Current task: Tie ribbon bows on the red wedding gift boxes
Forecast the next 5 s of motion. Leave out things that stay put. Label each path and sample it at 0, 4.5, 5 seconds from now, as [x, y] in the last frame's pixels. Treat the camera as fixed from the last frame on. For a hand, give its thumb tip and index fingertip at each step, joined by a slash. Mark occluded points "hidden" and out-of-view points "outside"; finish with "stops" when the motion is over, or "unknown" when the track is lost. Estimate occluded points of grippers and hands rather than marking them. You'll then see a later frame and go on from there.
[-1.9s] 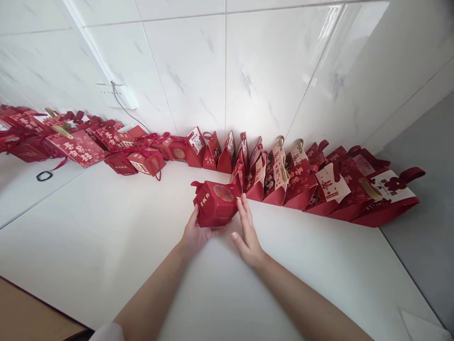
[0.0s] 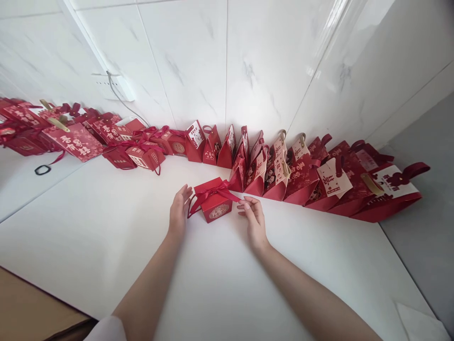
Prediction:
right hand: [246, 204]/[244, 199] [231, 222]/[231, 212] [233, 224]/[234, 213]

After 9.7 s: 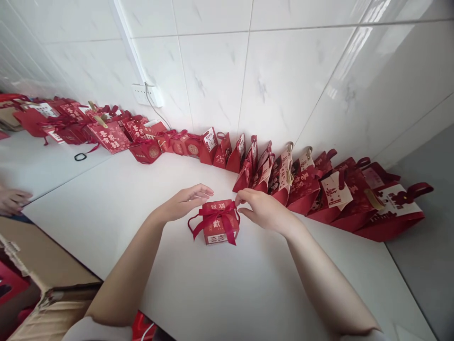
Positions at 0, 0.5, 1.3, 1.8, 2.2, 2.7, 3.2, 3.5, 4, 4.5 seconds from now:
left hand: [206, 202]/[214, 197] [222, 208]/[221, 210] [223, 216]/[222, 216] [222, 217]/[222, 216] [200, 210]/[191, 225] [207, 227]/[197, 236] [196, 213]/[190, 227] [200, 234]/[190, 247] [201, 234]/[198, 243] [202, 234]/[192, 247]
right hand: [242, 210]/[236, 208] [234, 212]/[233, 206] [226, 205]/[234, 212] [227, 208]/[231, 209] [230, 209]/[233, 213] [228, 204]/[236, 212] [225, 208]/[229, 217] [223, 210]/[230, 217] [225, 206]/[235, 213] [225, 211]/[235, 212]

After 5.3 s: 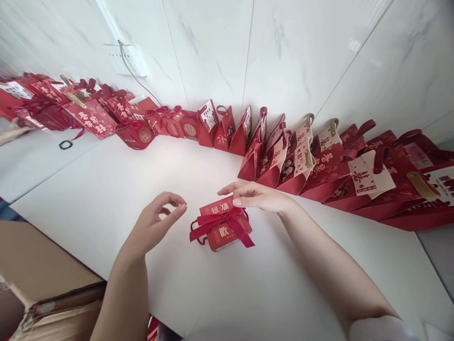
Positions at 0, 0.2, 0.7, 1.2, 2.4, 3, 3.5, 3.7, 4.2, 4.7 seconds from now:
left hand: [189, 209]/[189, 209] [222, 213]/[220, 212] [229, 218]/[226, 220] [209, 219]/[204, 216] [207, 202]/[194, 216] [206, 204]/[200, 217] [210, 198]/[206, 216] [209, 197]/[207, 216] [210, 198]/[203, 216] [206, 195]/[206, 216]
right hand: [233, 205]/[243, 211] [233, 205]/[244, 210] [232, 204]/[242, 209] [245, 216]/[269, 225] [248, 230]/[253, 243] [242, 232]/[256, 239] [231, 217]/[231, 222] [231, 215]/[232, 221] [235, 216]/[240, 225] [234, 225]/[241, 229]

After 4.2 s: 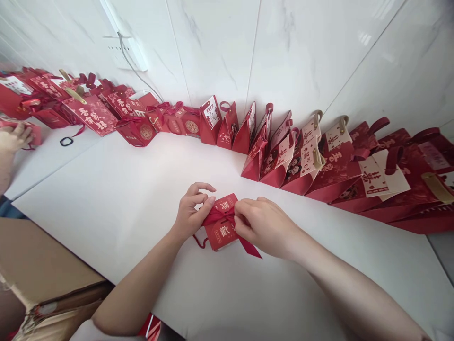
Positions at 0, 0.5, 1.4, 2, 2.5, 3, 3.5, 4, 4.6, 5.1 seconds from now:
left hand: [213, 198]/[206, 216] [209, 195]/[210, 217] [214, 197]/[212, 219] [210, 196]/[203, 220] [209, 195]/[209, 211] [214, 200]/[216, 218] [216, 202]/[209, 218] [217, 201]/[210, 218] [216, 204]/[203, 217] [211, 203]/[200, 215]
right hand: [240, 217]/[245, 226] [239, 227]/[246, 231] [238, 227]/[236, 225] [249, 218]/[247, 232] [265, 225]/[263, 242] [244, 197]/[252, 208] [236, 216]/[248, 221] [239, 221]/[245, 225] [236, 215]/[250, 223] [235, 216]/[247, 222]

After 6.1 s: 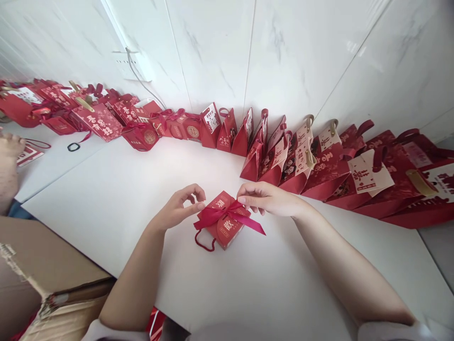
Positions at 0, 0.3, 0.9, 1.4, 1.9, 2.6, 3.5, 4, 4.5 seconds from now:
red ribboned gift box with white label: [224, 219] [224, 219] [221, 213] [218, 218] [218, 218] [222, 229] [228, 233] [223, 199] [229, 202]
left hand: [205, 203]/[203, 203] [211, 211]/[212, 210] [211, 200]/[204, 212] [211, 193]/[203, 206] [220, 216]/[211, 203] [220, 235]/[227, 194] [206, 256]/[222, 202] [194, 198]/[202, 177] [224, 202]/[228, 190]
right hand: [238, 200]/[241, 205] [239, 191]/[236, 189] [217, 241]/[200, 233] [242, 272]/[220, 257] [241, 246]/[239, 243] [232, 213]/[243, 217] [251, 229]/[239, 204] [241, 209]/[251, 177] [240, 215]/[237, 215]

